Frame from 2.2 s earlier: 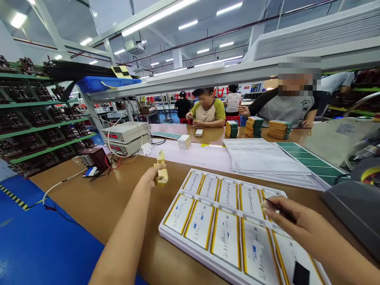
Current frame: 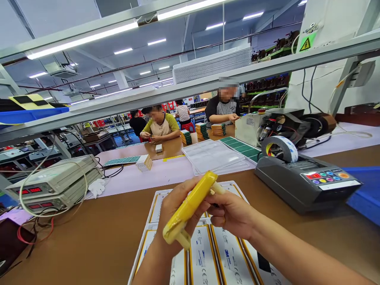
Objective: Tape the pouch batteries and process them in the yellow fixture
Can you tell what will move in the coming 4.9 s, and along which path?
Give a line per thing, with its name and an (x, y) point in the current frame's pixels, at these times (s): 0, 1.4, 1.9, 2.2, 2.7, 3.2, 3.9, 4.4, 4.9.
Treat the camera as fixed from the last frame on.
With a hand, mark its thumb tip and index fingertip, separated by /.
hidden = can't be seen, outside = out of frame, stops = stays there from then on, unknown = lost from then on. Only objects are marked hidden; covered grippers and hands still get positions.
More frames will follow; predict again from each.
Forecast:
yellow fixture: (191, 207) (162, 235) (128, 210) (144, 219) (149, 214) (160, 211) (158, 212) (159, 213) (155, 214)
black tweezers: (215, 205) hidden (257, 205) (258, 211) (250, 194) (232, 222) (236, 215) (234, 223) (211, 215)
left hand: (205, 202)/(204, 180) (197, 212)/(179, 206) (128, 199)/(134, 192) (145, 209)/(151, 203) (149, 205)/(154, 204) (163, 206)/(166, 200) (160, 203)/(163, 200) (160, 204)/(163, 201) (157, 205)/(160, 203)
right hand: (204, 199)/(207, 196) (215, 199)/(202, 204) (248, 208)/(247, 201) (248, 213)/(246, 201) (245, 193)/(242, 188) (235, 217)/(237, 225) (234, 224)/(236, 224) (232, 232)/(235, 228) (209, 227)/(213, 224)

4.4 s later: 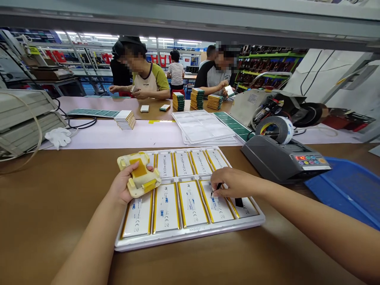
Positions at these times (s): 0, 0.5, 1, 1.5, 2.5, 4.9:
yellow fixture: (139, 174) (134, 175) (131, 175) (131, 174) (121, 175) (134, 170)
black tweezers: (217, 188) (195, 180) (195, 183) (194, 189) (154, 186) (264, 184)
left hand: (141, 165)/(145, 163) (137, 165)/(140, 164) (132, 165)/(137, 162) (132, 165)/(137, 163) (116, 166)/(126, 163) (136, 164)/(141, 154)
right hand: (214, 195)/(216, 192) (192, 190)/(196, 188) (192, 196)/(195, 191) (192, 204)/(195, 198) (147, 203)/(152, 198) (260, 184)/(262, 188)

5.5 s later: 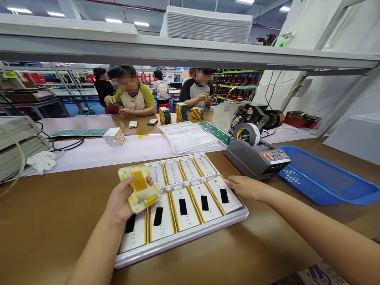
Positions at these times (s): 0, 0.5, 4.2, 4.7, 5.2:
yellow fixture: (140, 187) (137, 193) hidden hidden (107, 199)
silver pouch battery with yellow edges: (224, 195) (173, 173) hidden hidden hidden
left hand: (137, 179)/(146, 173) (126, 178)/(144, 177) unknown
right hand: (224, 181)/(229, 189) (179, 168)/(184, 172) unknown

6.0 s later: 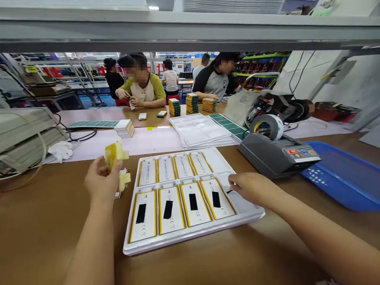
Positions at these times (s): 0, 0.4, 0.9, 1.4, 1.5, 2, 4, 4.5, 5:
yellow fixture: (117, 165) (129, 175) (131, 176) (127, 182) (123, 178) (128, 180) (110, 183) (109, 179) (139, 186)
black tweezers: (230, 190) (227, 189) hidden hidden hidden (207, 159) (205, 199) (199, 186) (193, 175)
silver pouch battery with yellow edges: (216, 199) (216, 199) (203, 173) (127, 176) (122, 173) (128, 175) hidden hidden (98, 192)
silver pouch battery with yellow edges: (194, 203) (194, 203) (194, 203) (194, 203) (194, 203) (194, 203) (194, 203) (196, 202) (139, 179)
left hand: (122, 165)/(114, 165) (123, 166)/(131, 161) (110, 168)/(136, 162) (104, 171)/(127, 161) (99, 171)/(125, 159) (101, 171)/(129, 161) (122, 184)/(110, 174) (115, 179)/(106, 172) (122, 169)/(142, 164)
right hand: (232, 184)/(234, 188) (229, 185)/(232, 190) (198, 170)/(205, 176) (166, 154)/(171, 155) (191, 150)/(193, 151) (202, 153)/(206, 158) (205, 192)/(209, 195) (199, 190)/(201, 193) (143, 171)/(146, 174)

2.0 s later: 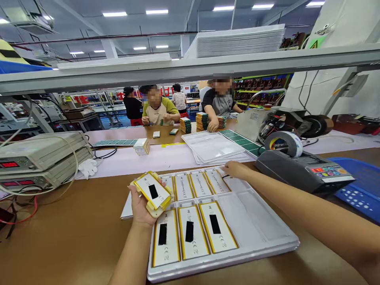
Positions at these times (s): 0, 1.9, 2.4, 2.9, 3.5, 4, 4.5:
yellow fixture: (153, 196) (135, 198) (136, 194) (165, 202) (156, 201) (157, 203) (148, 206)
black tweezers: (226, 176) (230, 220) (221, 205) (214, 193) (208, 182) (201, 187) (191, 195)
silver pouch battery with yellow edges: (153, 191) hidden hidden (127, 207) stops
silver pouch battery with yellow edges: (216, 226) (216, 226) (223, 222) (165, 195) (155, 194) (156, 197) hidden
silver pouch battery with yellow edges: (201, 184) (201, 184) (201, 184) (201, 184) (201, 184) (185, 170) (145, 200)
left hand: (131, 186)/(153, 177) (146, 200)/(135, 190) (141, 194)/(134, 187) (150, 185)/(166, 180) (134, 188)/(156, 180) (135, 189)/(159, 183) (128, 195)/(152, 184)
right hand: (221, 169)/(225, 175) (229, 212)/(234, 216) (223, 209)/(226, 213) (167, 187)/(170, 190) (213, 180)/(210, 181) (184, 172)/(188, 176) (178, 196)/(184, 198)

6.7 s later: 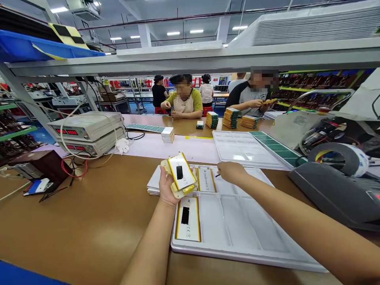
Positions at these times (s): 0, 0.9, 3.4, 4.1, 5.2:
yellow fixture: (180, 178) (176, 181) hidden (166, 193) (148, 173)
silver pouch battery with yellow edges: (180, 171) (176, 177) hidden hidden (160, 178)
silver pouch battery with yellow edges: (188, 219) (188, 219) hidden hidden (149, 169)
silver pouch battery with yellow edges: (206, 180) (207, 164) hidden hidden hidden
right hand: (219, 171)/(220, 173) (209, 164)/(212, 166) unknown

